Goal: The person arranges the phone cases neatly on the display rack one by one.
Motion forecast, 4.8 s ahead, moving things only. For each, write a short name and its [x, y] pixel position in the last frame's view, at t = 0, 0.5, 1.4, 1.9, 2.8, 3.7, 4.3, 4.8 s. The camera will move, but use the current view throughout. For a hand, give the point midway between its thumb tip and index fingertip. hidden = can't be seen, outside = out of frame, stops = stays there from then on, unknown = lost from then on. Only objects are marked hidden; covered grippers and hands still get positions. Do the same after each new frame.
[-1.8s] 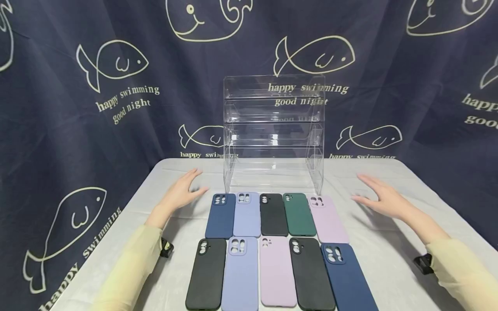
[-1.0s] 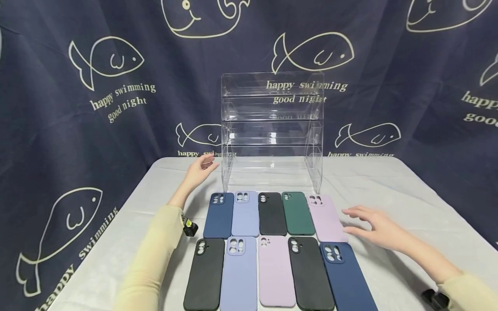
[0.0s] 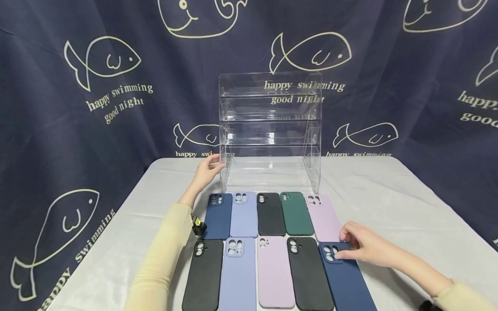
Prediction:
navy blue phone case: [345, 277] [345, 277] [347, 277] [349, 273] [346, 235] [341, 185] [341, 143] [334, 105]
right hand: [346, 250] [349, 251] [353, 252] [351, 244] [360, 206] [362, 158] [365, 116] [362, 77]

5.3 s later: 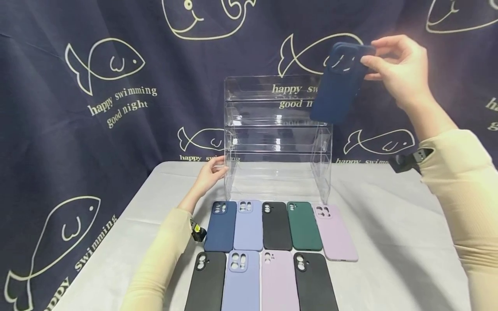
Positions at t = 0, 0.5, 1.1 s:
navy blue phone case: [341, 82] [331, 68] [316, 59]
right hand: [373, 53] [360, 37] [343, 32]

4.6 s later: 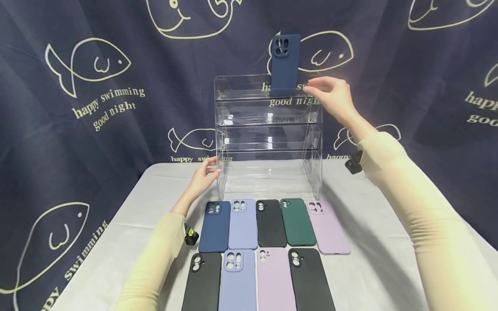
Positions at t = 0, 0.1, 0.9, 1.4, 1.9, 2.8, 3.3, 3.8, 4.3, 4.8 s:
right hand: [312, 85] [313, 91] [312, 134] [316, 160] [317, 185] [313, 232] [315, 255] [317, 256] [320, 267] [321, 271]

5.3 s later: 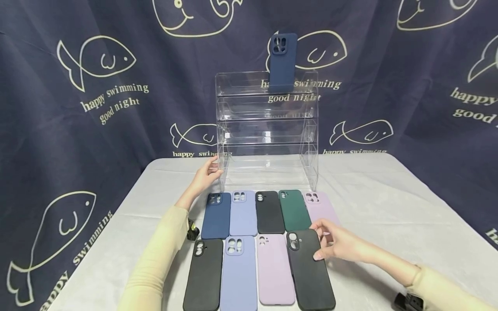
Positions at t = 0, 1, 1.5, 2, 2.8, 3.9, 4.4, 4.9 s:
black phone case: [310, 270] [313, 252] [310, 241] [309, 203] [302, 128] [280, 65] [265, 55] [258, 56]
left hand: [224, 163] [224, 155] stops
right hand: [318, 245] [319, 223] [319, 215] [323, 178] [322, 106] [299, 45] [284, 35] [275, 37]

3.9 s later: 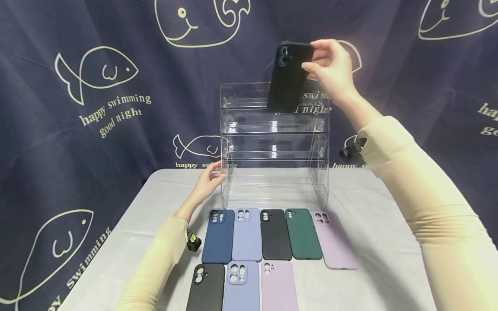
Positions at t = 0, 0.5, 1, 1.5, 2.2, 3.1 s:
black phone case: [289, 78] [273, 66] [266, 67] [261, 71] [261, 77] [261, 77]
right hand: [311, 56] [294, 45] [284, 46] [279, 52] [271, 71] [280, 77]

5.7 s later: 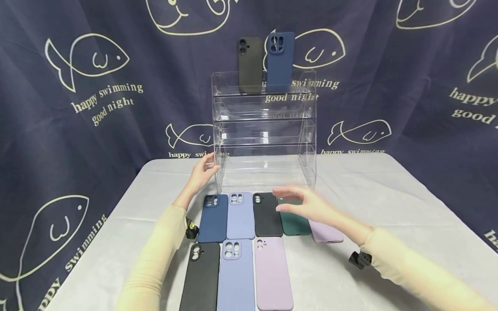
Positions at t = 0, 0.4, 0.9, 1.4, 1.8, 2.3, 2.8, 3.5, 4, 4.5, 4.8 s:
lilac pink phone case: [273, 273] [273, 273] [273, 273] [273, 273] [272, 275] [272, 276] [273, 274] [274, 260] [276, 252] [278, 229] [281, 213]
right hand: [280, 201] [276, 226] [277, 244] [279, 246] [282, 249] [283, 253] [286, 257] [283, 231] [285, 223] [290, 201] [295, 186]

